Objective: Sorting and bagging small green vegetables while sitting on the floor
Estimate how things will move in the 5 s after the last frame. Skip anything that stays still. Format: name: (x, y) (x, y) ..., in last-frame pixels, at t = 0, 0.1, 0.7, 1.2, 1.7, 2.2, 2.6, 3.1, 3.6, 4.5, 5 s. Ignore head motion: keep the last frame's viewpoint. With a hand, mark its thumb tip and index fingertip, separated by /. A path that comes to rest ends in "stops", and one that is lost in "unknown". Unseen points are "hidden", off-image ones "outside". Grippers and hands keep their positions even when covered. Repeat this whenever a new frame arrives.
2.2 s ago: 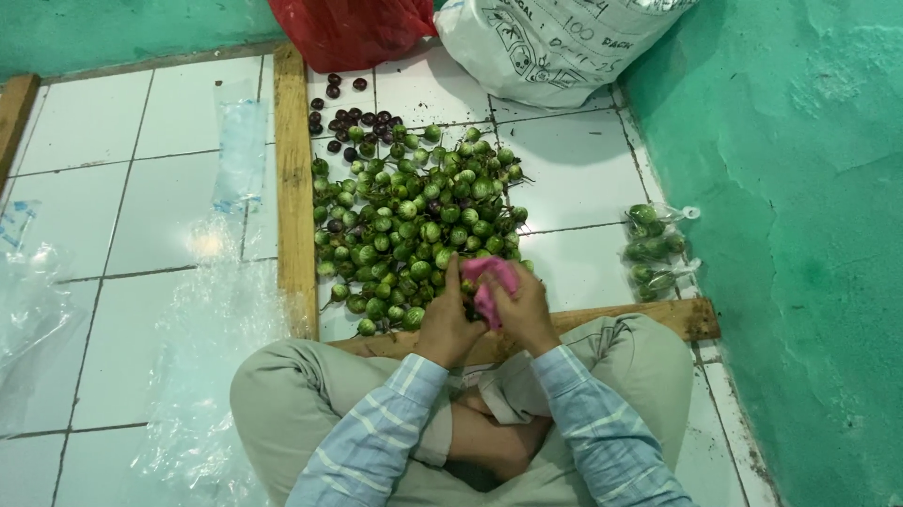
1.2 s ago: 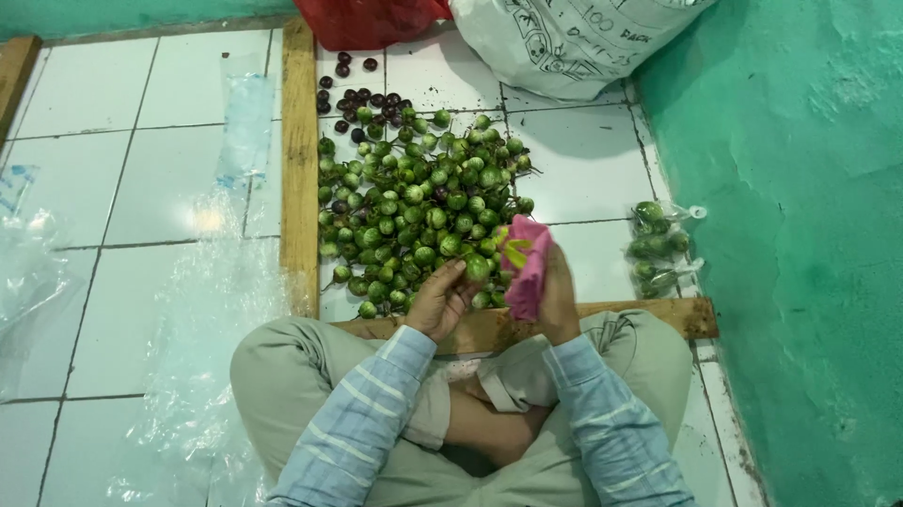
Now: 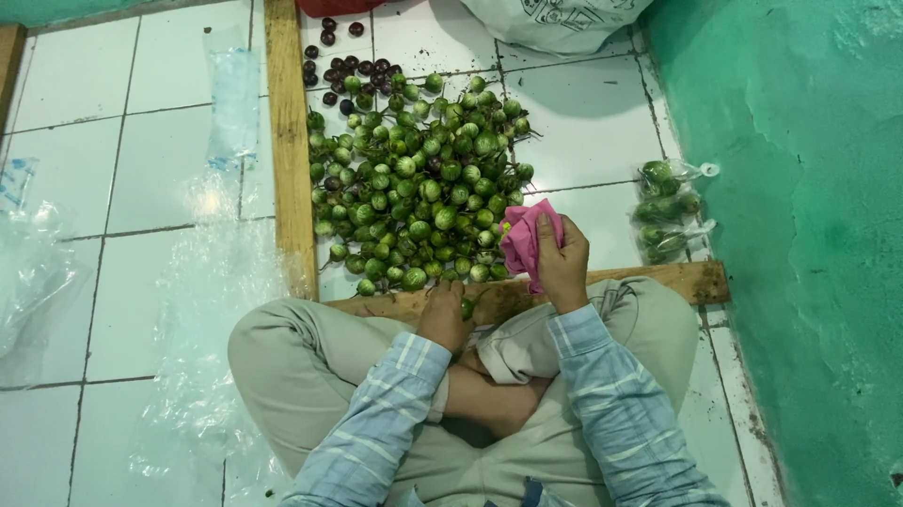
pink cloth: (528, 239) (529, 240) (540, 239) (548, 230) (491, 258) (488, 260) (496, 249) (483, 253) (520, 244) (478, 258) (508, 242)
oval green eggplant: hidden hidden hidden (468, 246) hidden hidden hidden hidden (485, 251) (451, 273) (436, 282)
left hand: (474, 319)/(460, 294) (473, 321)/(459, 295) (448, 285)/(444, 282) (469, 250)/(465, 238) (497, 275)/(485, 237) (488, 256)/(476, 229) (485, 254)/(482, 247) (478, 255)/(478, 240) (474, 248)/(474, 235) (466, 246)/(467, 236) (438, 262)/(435, 263)
right hand: (542, 215)/(535, 235) (544, 215)/(536, 235) (572, 210)/(558, 229) (586, 202)/(558, 215) (488, 238)/(493, 254) (479, 242)/(479, 254) (504, 230)/(506, 258) (474, 246)/(484, 245) (527, 215)/(514, 240) (462, 254)/(477, 240) (503, 226)/(498, 246)

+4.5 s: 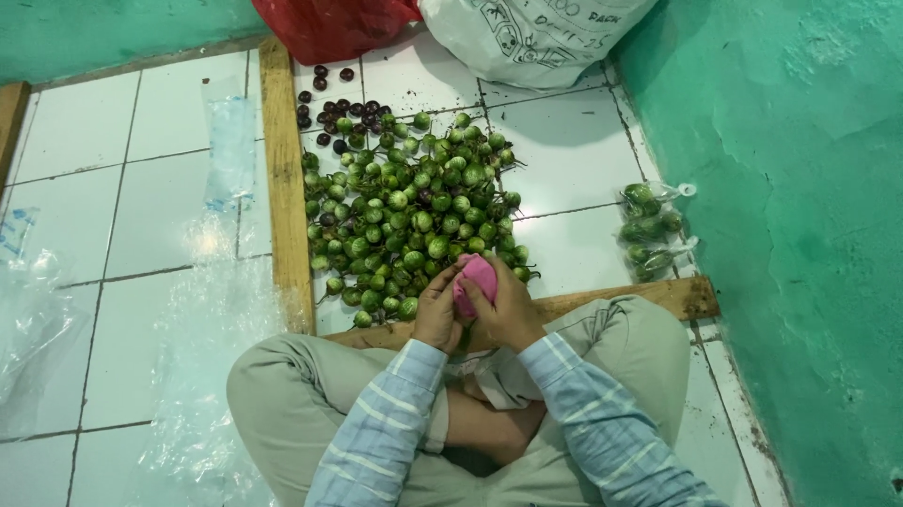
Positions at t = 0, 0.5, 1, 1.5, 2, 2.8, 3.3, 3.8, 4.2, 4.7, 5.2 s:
pink cloth: (474, 283) (502, 267) (516, 267) (543, 262) (546, 256) (542, 261) (485, 280) (482, 282) (489, 271) (466, 291) (485, 286)
oval green eggplant: (449, 299) (435, 309) (437, 326) (440, 343) hidden hidden hidden hidden hidden hidden hidden
left hand: (462, 272)/(463, 262) (436, 289)/(433, 290) (443, 324)/(443, 325) (425, 301)/(421, 300) (465, 299)/(448, 306) (465, 299)/(451, 316) (484, 285)/(491, 279) (481, 298)/(477, 259) (466, 285)/(464, 256) (469, 287)/(464, 269) (479, 299)/(473, 270)
right hand: (458, 280)/(472, 266) (496, 252)/(492, 271) (516, 244)/(516, 264) (556, 232)/(538, 251) (592, 222)/(562, 239) (583, 219)/(552, 235) (475, 273)/(469, 269) (475, 272)/(476, 284) (483, 257)/(475, 272) (448, 292)/(444, 274) (486, 270)/(485, 308)

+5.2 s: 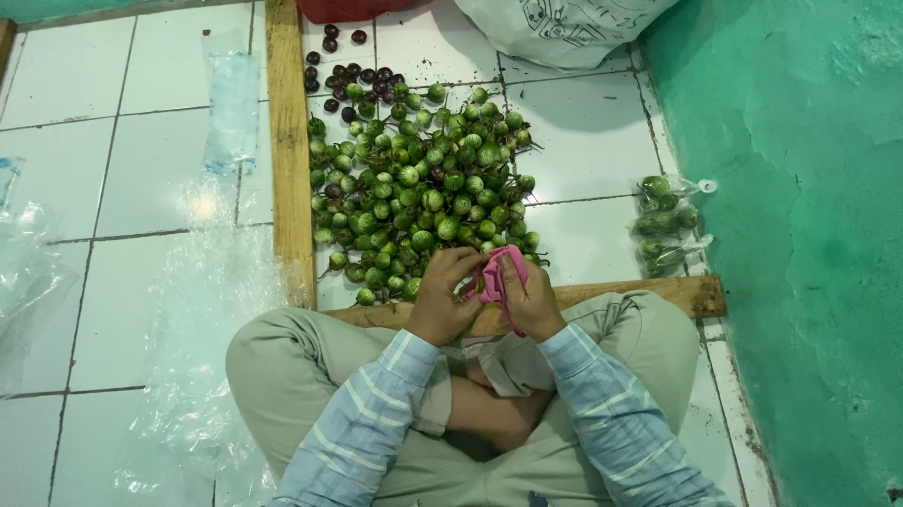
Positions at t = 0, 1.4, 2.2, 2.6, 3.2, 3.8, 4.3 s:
pink cloth: (502, 275) (483, 280) (510, 277) (482, 282) (513, 265) (500, 274) (518, 267)
small green eggplant: (470, 282) hidden (486, 287) (488, 283) (490, 277) (485, 272) (480, 267)
left hand: (494, 287)/(489, 257) (474, 266)/(479, 294) (485, 271)/(488, 292) (472, 265)/(491, 276) (497, 274)/(499, 292) (497, 296)/(482, 259) (488, 274)/(483, 251)
right hand: (505, 258)/(501, 296) (469, 286)/(475, 264) (497, 260)/(496, 285) (472, 290)/(478, 268) (513, 251)/(501, 273) (488, 263)/(493, 279) (513, 251)/(507, 274)

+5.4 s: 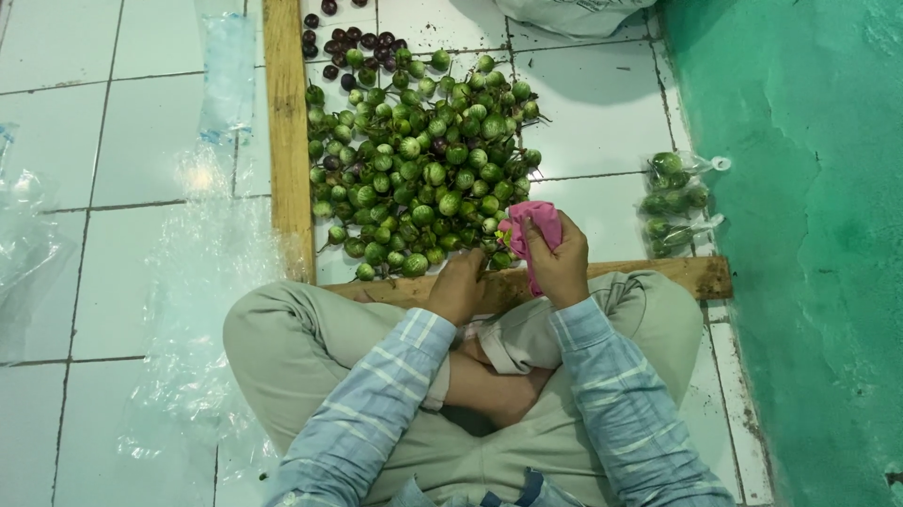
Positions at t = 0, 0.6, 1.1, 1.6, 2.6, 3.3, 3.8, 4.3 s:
pink cloth: (531, 232) (526, 229) (505, 263) (531, 254) stops
small clear plastic bag: hidden hidden hidden hidden hidden (148, 285) (300, 168) (433, 152)
left hand: (482, 283)/(482, 267) (481, 287)/(476, 267) (440, 258)/(446, 242) (238, 315)/(238, 298) (205, 344)/(172, 338) (137, 343)/(146, 321) (262, 183)/(260, 151) (439, 193)/(434, 175)
right hand: (524, 217)/(523, 233) (514, 232)/(520, 227) (507, 264)/(512, 242) (375, 299)/(369, 290) (181, 345)/(195, 309) (159, 265)/(163, 240) (345, 187)/(329, 186) (444, 201)/(447, 177)

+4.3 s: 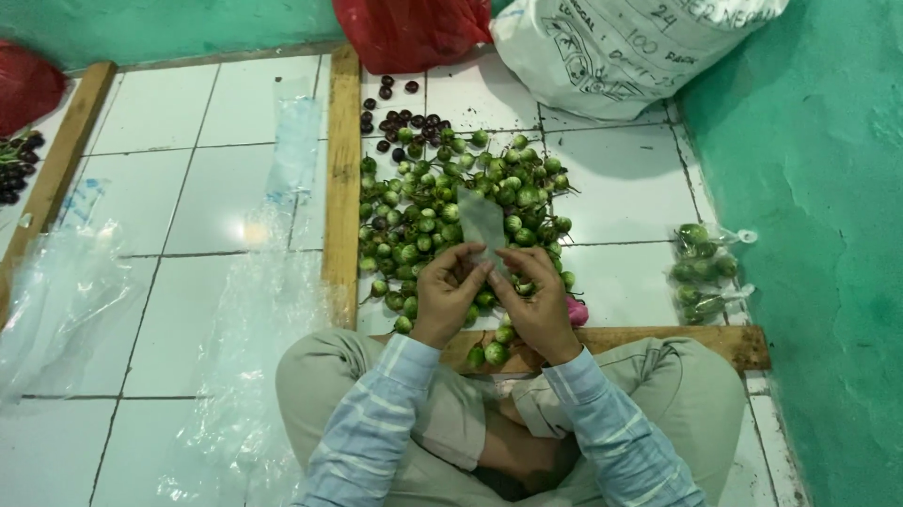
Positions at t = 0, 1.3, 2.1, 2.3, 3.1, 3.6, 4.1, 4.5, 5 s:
small green eggplant: (504, 334) (504, 334) (504, 334) (504, 334) (505, 297) (500, 279) (507, 291) (484, 270) (484, 271)
small clear plastic bag: (483, 228) (488, 242) (474, 254) (476, 255) (476, 256) (490, 266) (507, 287) (486, 273) (485, 275)
left hand: (486, 263)/(482, 247) (490, 288)/(486, 265) (458, 250)/(461, 259) (458, 252)/(463, 260) (456, 255)/(462, 256) (485, 275)/(494, 262) (496, 280)/(504, 268) (466, 266)/(475, 255) (464, 267)/(474, 257)
right hand: (492, 272)/(494, 250) (509, 285)/(518, 267) (515, 317)/(509, 297) (512, 335)/(503, 324) (507, 308)/(504, 296) (498, 283)/(498, 265) (516, 279)/(515, 285) (505, 293)/(513, 293) (486, 373)/(494, 344)

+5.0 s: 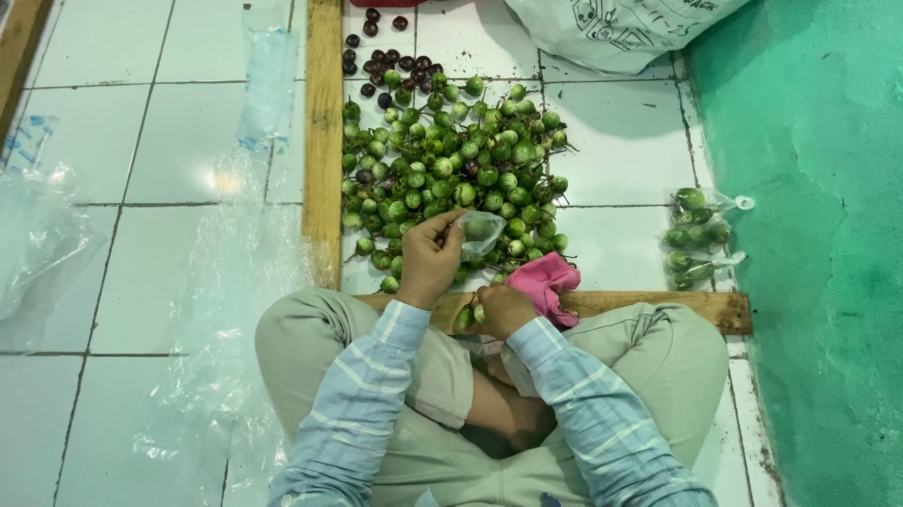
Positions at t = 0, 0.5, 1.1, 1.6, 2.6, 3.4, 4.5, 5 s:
round green eggplant: (480, 313) (510, 250) (498, 236) (504, 252) (496, 248) hidden hidden hidden
oval green eggplant: (464, 318) (464, 318) (464, 318) (464, 318) (464, 318) (464, 318) (478, 240) hidden
small clear plastic bag: (480, 232) (479, 239) (482, 244) (497, 254) (497, 248) (481, 244) (473, 244) (455, 243)
left hand: (458, 223)/(468, 212) (459, 227)/(466, 218) (474, 227)/(480, 220) (496, 239)/(504, 232) (482, 240)/(492, 227) (459, 235)/(469, 221) (466, 229)/(472, 226) (445, 225)/(456, 215)
right hand: (474, 333)/(482, 305) (508, 270)/(502, 231) (497, 252)/(496, 214) (489, 264)/(498, 234) (517, 249)/(512, 252) (514, 247)/(507, 256) (477, 248)/(481, 228) (462, 251)/(457, 240)

